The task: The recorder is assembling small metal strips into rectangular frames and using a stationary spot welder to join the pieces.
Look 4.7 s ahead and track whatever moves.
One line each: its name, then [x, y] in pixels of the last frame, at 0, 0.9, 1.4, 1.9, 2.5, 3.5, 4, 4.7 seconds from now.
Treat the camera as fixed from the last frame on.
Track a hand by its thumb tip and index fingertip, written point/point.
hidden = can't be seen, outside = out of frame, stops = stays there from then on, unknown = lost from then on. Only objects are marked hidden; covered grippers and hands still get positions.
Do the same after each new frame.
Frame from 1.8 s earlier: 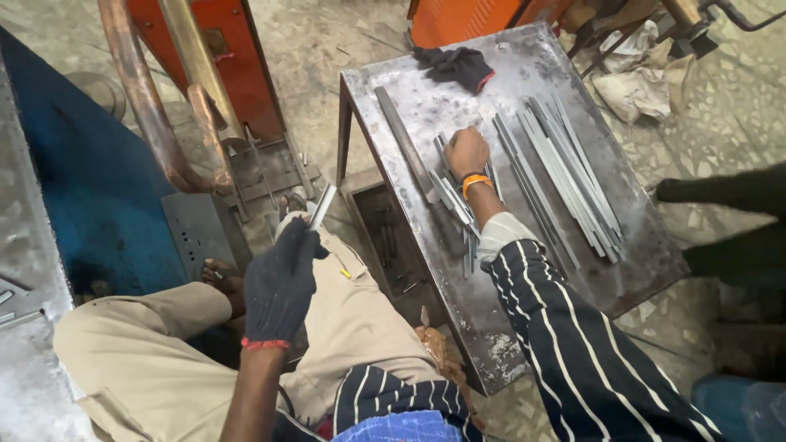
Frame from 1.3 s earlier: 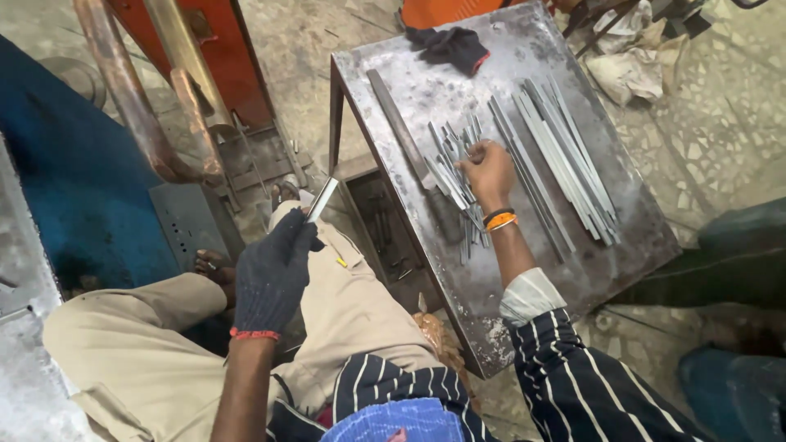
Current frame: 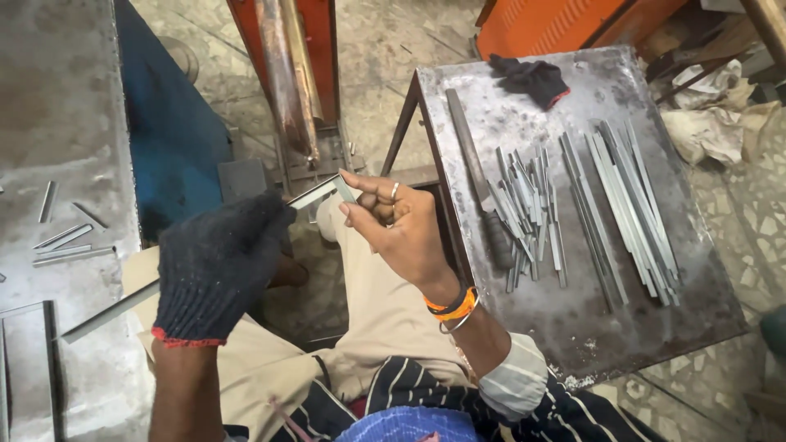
long metal strip: [203, 258] [188, 247] [255, 231] [436, 234] [505, 174] [444, 156] [436, 168] [438, 153]
short metal strip: [350, 200] [336, 191] [390, 181] hidden hidden hidden [545, 208] [560, 183]
short metal strip: hidden hidden hidden hidden hidden [409, 189] [304, 184] [316, 180]
left hand: [284, 221]/[278, 206] [273, 201]/[267, 191] [308, 209]/[297, 194] [412, 235]/[414, 231] [401, 223]/[402, 218] [413, 204]/[401, 184] [320, 194]/[293, 155] [321, 182]/[308, 155]
right hand: [346, 211]/[344, 171] [329, 191]/[327, 156] [387, 189]/[419, 114] [419, 248]/[415, 209] [491, 173]/[499, 169] [421, 179]/[420, 175] [409, 171]/[413, 155] [400, 161]/[404, 141]

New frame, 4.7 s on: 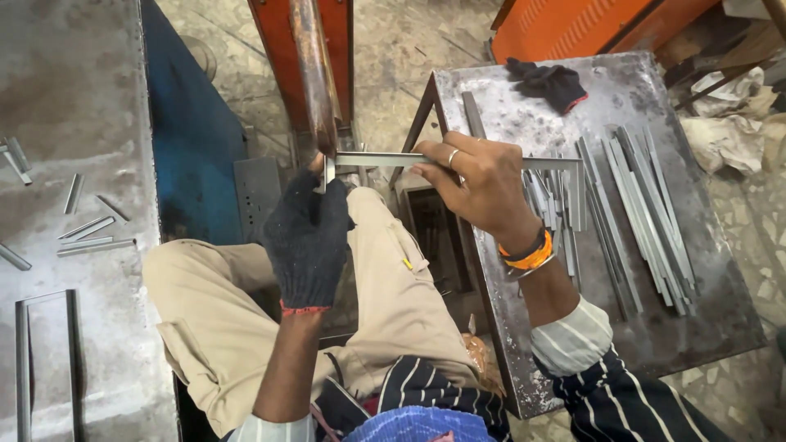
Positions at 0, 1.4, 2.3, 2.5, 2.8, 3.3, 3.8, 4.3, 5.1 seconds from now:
long metal strip: [454, 161] [520, 180] [469, 248] [469, 255] [449, 256] [379, 284] [305, 297] [309, 293] [373, 286]
short metal strip: [580, 196] [589, 83] [577, 266] [570, 300] [534, 347] [454, 402] [396, 413] [395, 409] [496, 354]
short metal strip: [329, 184] [417, 247] [401, 188] [411, 169] [431, 138] [381, 144] [282, 152] [292, 151] [297, 177]
long metal strip: hidden hidden [607, 237] [618, 234] [644, 195] [459, 248] [381, 265] [381, 265] [431, 232]
left hand: [335, 187]/[322, 159] [453, 262]/[458, 273] [450, 227]/[458, 229] [452, 226]/[459, 224] [447, 219]/[444, 200] [381, 238]/[345, 185] [292, 245]/[248, 199] [302, 240]/[264, 195] [349, 263]/[317, 230]
right hand: [415, 167]/[420, 148] [533, 162]/[514, 163] [593, 229]/[600, 227] [614, 214]/[618, 213] [653, 166]/[688, 157] [444, 207]/[453, 168] [358, 231]/[358, 183] [356, 228]/[358, 182] [390, 211]/[383, 168]

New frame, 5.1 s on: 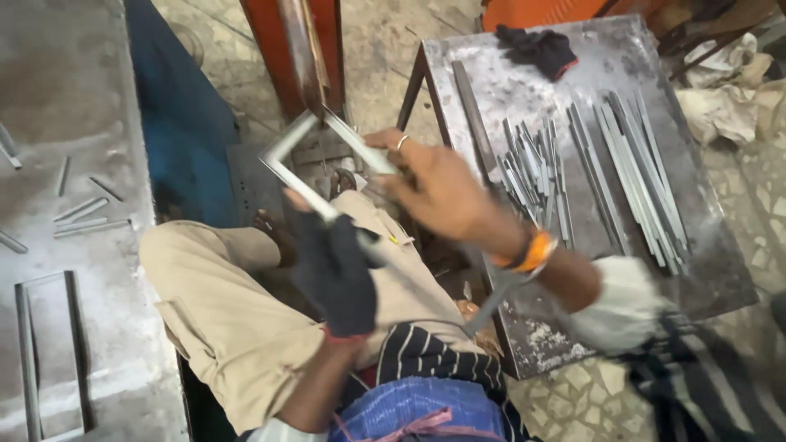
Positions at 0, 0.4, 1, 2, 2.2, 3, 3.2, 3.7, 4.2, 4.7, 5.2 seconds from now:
long metal strip: [368, 246] [455, 124] [455, 162] [446, 183] [439, 198] [226, 199] [200, 190] [174, 186] [172, 175] [174, 171] [135, 200]
short metal strip: [491, 304] [555, 43] [566, 107] [558, 136] [543, 153] [389, 190] [373, 186] [343, 174] [343, 164] [348, 152] [204, 121]
short metal strip: [289, 138] [329, 137] [326, 145] [335, 158] [328, 176] [92, 278] [60, 268] [38, 263] [34, 252] [40, 256] hidden
long metal strip: [424, 190] [430, 56] [445, 93] [442, 116] [434, 135] [256, 270] [236, 264] [215, 255] [209, 245] [216, 241] [203, 238]
left hand: [344, 223]/[311, 191] [339, 156]/[302, 140] [334, 132]/[317, 109] [345, 152]/[293, 117] [339, 168]/[283, 133] [327, 161]/[348, 157] [263, 147]/[292, 144] [159, 148]/[220, 203] [167, 124]/[221, 189] [190, 124]/[234, 178] [139, 206]/[134, 225]
right hand: [382, 171]/[374, 128] [349, 113]/[346, 75] [355, 116]/[347, 99] [381, 135]/[366, 112] [390, 147]/[384, 130] [380, 167]/[388, 130] [364, 186]/[371, 143] [337, 172]/[340, 137] [334, 160]/[336, 130] [341, 149]/[348, 140] [280, 225]/[283, 220]

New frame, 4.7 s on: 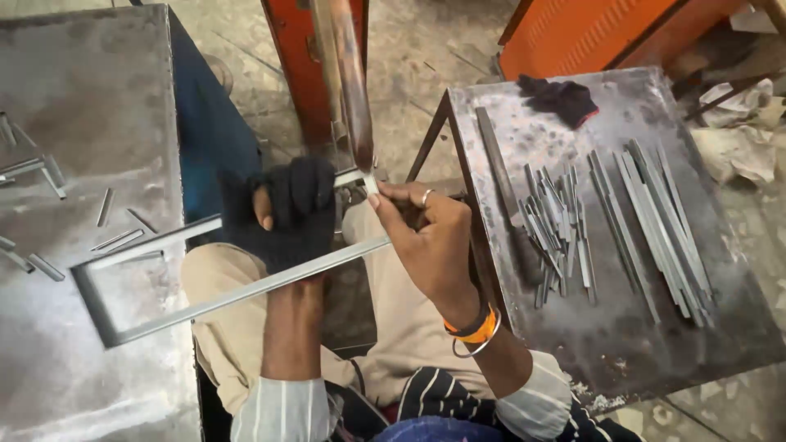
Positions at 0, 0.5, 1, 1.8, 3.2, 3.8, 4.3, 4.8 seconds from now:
long metal strip: [219, 222] [172, 237] [68, 361] hidden hidden hidden hidden hidden
short metal strip: [381, 205] [241, 164] [78, 290] hidden hidden hidden hidden hidden
long metal strip: [252, 290] [232, 275] [119, 346] hidden hidden hidden hidden hidden
long metal strip: hidden hidden hidden hidden [439, 234] [437, 238] [424, 241] [393, 252]
short metal strip: hidden hidden hidden hidden hidden hidden [558, 197] [531, 242]
left hand: [235, 177]/[272, 227] [176, 244]/[169, 261] [95, 364]/[88, 353] [449, 242]/[441, 237] [455, 206]/[462, 216] [460, 216]/[457, 210] [452, 222]/[447, 213] [431, 220]/[424, 211]
right hand: [375, 203]/[381, 193] [310, 270]/[312, 264] [325, 269]/[326, 265] [570, 225]/[572, 227] [556, 190]/[569, 184] [546, 202]/[563, 188] [547, 200]/[551, 202] [532, 221]/[541, 214]

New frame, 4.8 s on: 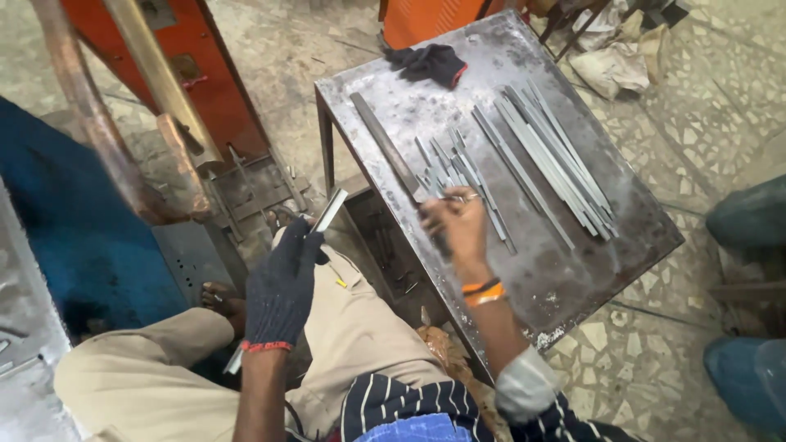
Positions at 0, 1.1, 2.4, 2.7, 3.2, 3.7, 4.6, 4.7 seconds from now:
long metal strip: [286, 281] [114, 340] [49, 339] [212, 270] [400, 254] [481, 202] [422, 210] [371, 243]
short metal strip: [440, 221] [269, 255] [226, 247] [340, 212] hidden hidden hidden hidden
short metal strip: hidden hidden hidden hidden hidden hidden [408, 204] [335, 237]
left hand: [315, 237]/[310, 228] [189, 291]/[183, 270] [141, 275]/[139, 264] [186, 295]/[184, 281] [347, 266]/[344, 257] [354, 261]/[351, 249] [358, 238]/[352, 223] [339, 239]/[331, 222]
right hand: [433, 201]/[442, 191] [280, 273]/[254, 224] [237, 265]/[231, 181] [341, 227]/[349, 167] [390, 258]/[380, 231] [456, 189]/[466, 191] [396, 207]/[402, 205] [346, 244]/[350, 232]

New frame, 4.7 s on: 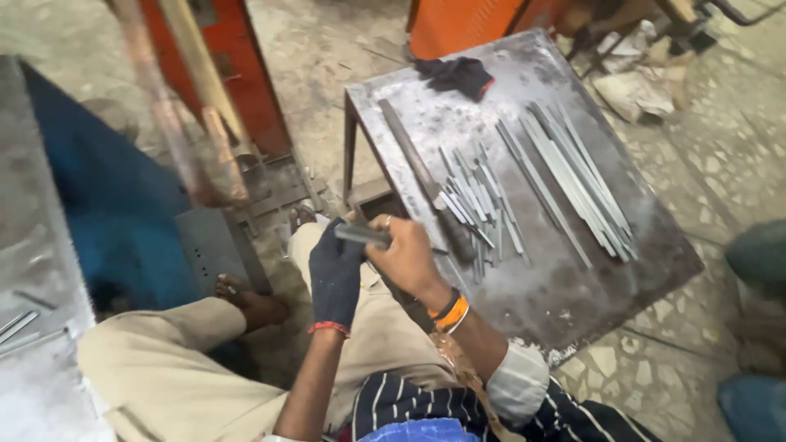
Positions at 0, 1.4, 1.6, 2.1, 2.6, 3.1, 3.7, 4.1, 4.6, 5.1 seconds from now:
long metal strip: [391, 241] [345, 175] [348, 173] [360, 181] [364, 179] [329, 242] [375, 252] [370, 260] [261, 327] [224, 347]
short metal strip: hidden [462, 185] [462, 182] [470, 189] [440, 186] [421, 185] [481, 246] [479, 264] [357, 398] [341, 436]
short metal strip: [356, 233] [225, 218] [222, 219] [236, 234] [224, 241] [214, 247] [289, 206] [287, 205] [218, 215] [174, 209]
long metal strip: hidden hidden hidden hidden hidden hidden [529, 184] [551, 169] [422, 189] [309, 289]
left hand: [360, 236]/[352, 218] [225, 213]/[225, 204] [225, 211]/[226, 203] [234, 224]/[240, 230] [320, 262]/[329, 285] [318, 230]/[334, 223] [361, 233]/[372, 232] [357, 239]/[366, 236] [241, 285]/[220, 265] [204, 301]/[149, 266]
right hand: [367, 241]/[371, 229] [281, 198]/[267, 176] [282, 196]/[269, 175] [294, 205]/[286, 187] [345, 188]/[344, 181] [406, 244]/[404, 246] [522, 181]/[532, 177] [533, 160]/[541, 160] [409, 184]/[416, 144] [274, 260]/[262, 208]

